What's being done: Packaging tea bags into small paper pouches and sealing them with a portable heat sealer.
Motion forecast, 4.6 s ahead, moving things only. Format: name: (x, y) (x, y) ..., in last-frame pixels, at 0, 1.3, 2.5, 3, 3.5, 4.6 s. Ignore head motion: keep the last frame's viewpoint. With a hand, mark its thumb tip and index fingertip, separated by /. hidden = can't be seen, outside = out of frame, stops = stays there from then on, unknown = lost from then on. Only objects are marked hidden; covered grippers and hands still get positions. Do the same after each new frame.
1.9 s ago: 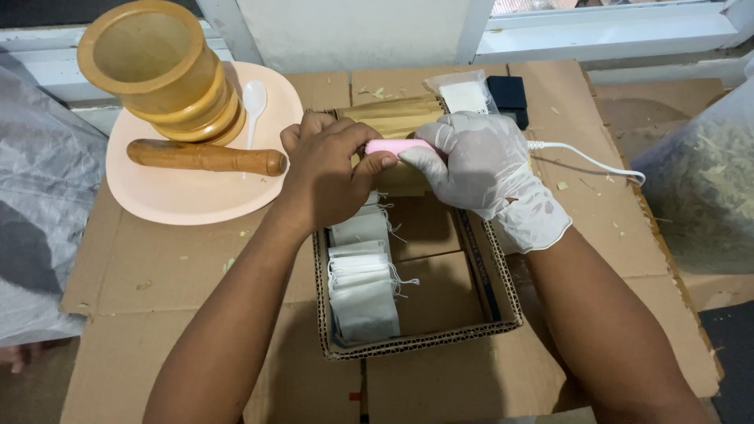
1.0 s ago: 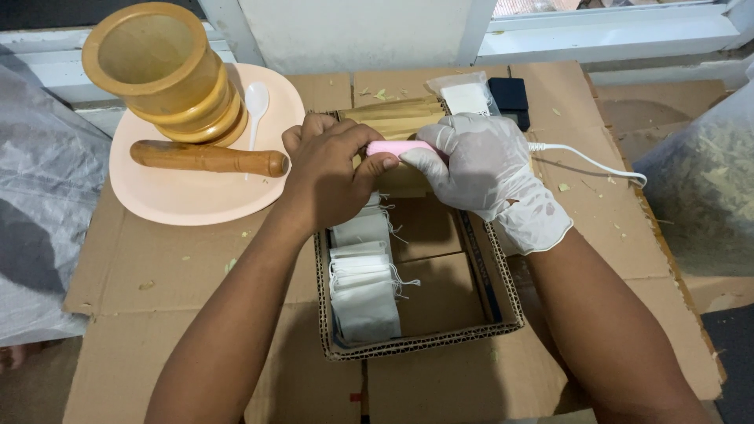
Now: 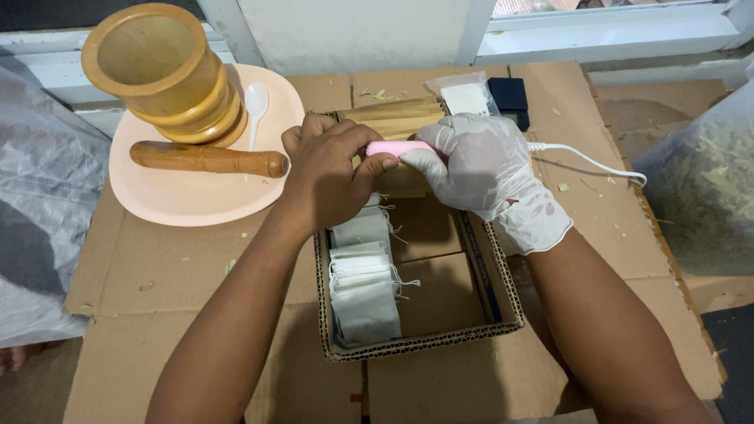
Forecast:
pink heat sealer: (426, 150) (429, 128) (506, 145) (621, 151) (612, 178) (604, 207)
left hand: (395, 156)/(381, 154) (389, 146)/(374, 110) (443, 146)/(435, 76) (557, 151)/(564, 120) (576, 177)/(577, 157) (492, 141)/(499, 100)
right hand: (407, 155)/(426, 152) (417, 137)/(430, 122) (476, 174)/(490, 103) (568, 176)/(605, 131) (579, 193)/(594, 171) (545, 144)/(553, 122)

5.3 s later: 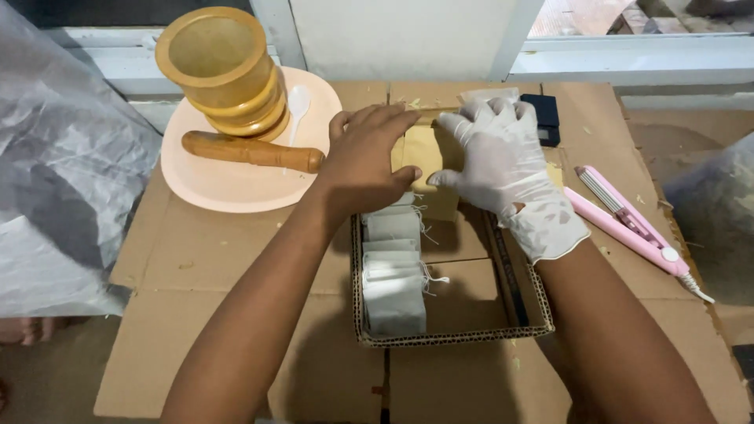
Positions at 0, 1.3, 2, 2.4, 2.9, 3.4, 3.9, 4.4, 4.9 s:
small brown paper pouch: (424, 163) (446, 143) (440, 167) (431, 176) (431, 172) (436, 166) (433, 170) (441, 170) (443, 160)
left hand: (417, 174)/(418, 117) (421, 157)/(414, 150) (406, 162)/(440, 130) (410, 177)/(416, 158) (413, 173)/(422, 135) (422, 187)/(416, 184) (425, 195)/(408, 191) (423, 194)/(415, 181) (426, 186)/(414, 175)
right hand: (437, 183)/(440, 125) (473, 128)/(480, 98) (456, 171)/(444, 138) (446, 200)/(456, 173) (454, 215)/(468, 154) (447, 185)/(472, 147) (452, 223)/(453, 208) (453, 230)/(446, 212) (462, 228)/(437, 200)

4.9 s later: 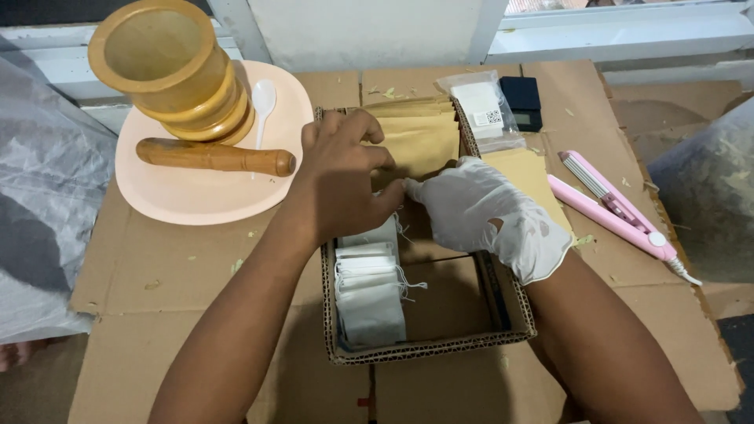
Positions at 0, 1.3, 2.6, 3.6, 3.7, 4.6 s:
left hand: (399, 187)/(386, 174) (398, 188)/(383, 174) (403, 198)/(396, 132) (405, 202)/(386, 125) (405, 198)/(384, 118) (431, 178)/(384, 96)
right hand: (440, 227)/(413, 198) (412, 180)/(397, 92) (415, 174)/(412, 112) (408, 180)/(407, 107) (406, 177)/(404, 105) (399, 177)/(397, 104)

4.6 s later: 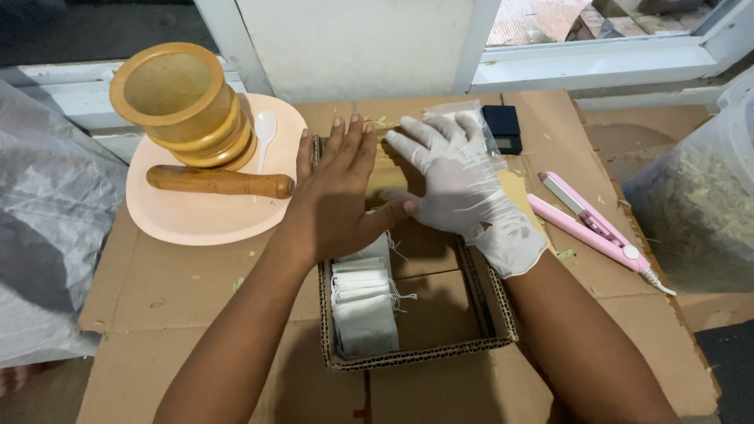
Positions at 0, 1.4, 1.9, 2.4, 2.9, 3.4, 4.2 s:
left hand: (417, 199)/(374, 127) (412, 199)/(381, 132) (402, 187)/(406, 185) (352, 218)/(348, 223) (349, 212)/(343, 225) (357, 211)/(346, 227) (360, 197)/(349, 218)
right hand: (390, 198)/(388, 134) (396, 206)/(383, 140) (438, 168)/(430, 154) (388, 202)/(376, 186) (378, 214)/(355, 173) (375, 222)/(347, 189) (372, 204)/(351, 187)

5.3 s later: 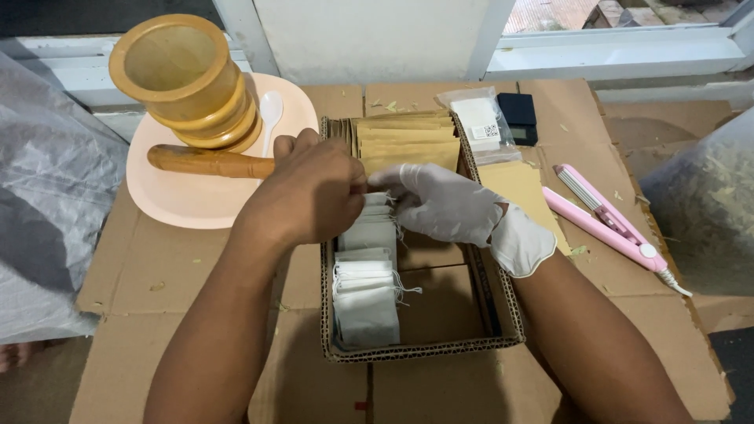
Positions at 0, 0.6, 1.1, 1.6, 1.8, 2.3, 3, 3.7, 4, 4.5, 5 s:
white drawstring tea bag: (376, 198) (377, 198) (376, 198) (389, 184) (398, 179) (406, 183) (403, 188) (405, 186) (415, 177) stops
left hand: (353, 199)/(344, 218) (359, 195)/(343, 218) (359, 194)/(344, 215) (380, 168)/(375, 179) (398, 168)/(395, 169) (390, 171)/(384, 160) (387, 175)/(383, 176) (389, 175)/(392, 157) (399, 192)/(399, 157) (425, 189)/(417, 189) (520, 211)/(497, 180)
right hand: (391, 220)/(368, 183) (410, 235)/(367, 183) (401, 235)/(369, 203) (389, 201)/(382, 189) (398, 179)/(390, 158) (414, 178)/(400, 152) (422, 182)/(423, 167) (420, 176)/(422, 162) (424, 187)/(407, 161) (439, 176)/(463, 193) (537, 192)/(514, 172)

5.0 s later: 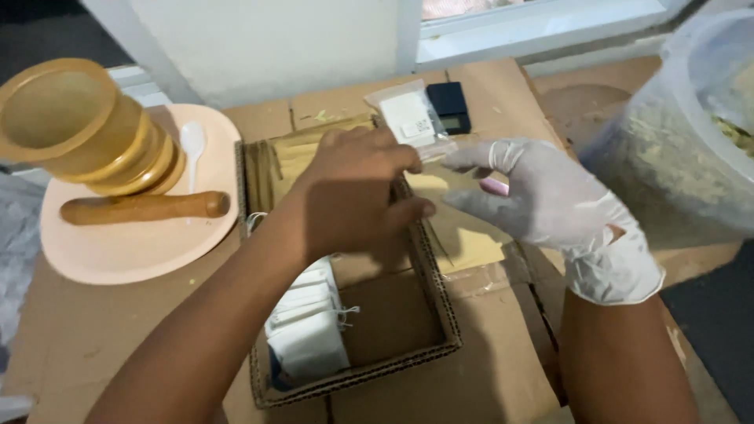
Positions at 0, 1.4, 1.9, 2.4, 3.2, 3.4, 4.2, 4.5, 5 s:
pink heat sealer: (500, 187) (542, 191) (524, 140) (425, 154) (365, 161) (367, 167) (363, 174) (355, 180) (355, 181)
white drawstring tea bag: (334, 189) (334, 189) (334, 189) (334, 189) (333, 207) (332, 203) (321, 191) (328, 194) (331, 201)
left hand: (436, 209)/(415, 178) (561, 236)/(548, 165) (507, 215)/(502, 122) (371, 206)/(349, 91) (305, 183)/(305, 179) (300, 183)/(300, 184) (308, 197)/(301, 190) (310, 202)/(307, 193) (314, 204)/(308, 199)
right hand: (443, 189)/(421, 171) (527, 155)/(556, 138) (488, 165)/(507, 131) (392, 181)/(408, 114) (348, 181)/(356, 134) (350, 186)/(351, 140) (355, 190)/(356, 157) (343, 202)/(342, 154) (340, 201)/(340, 162)

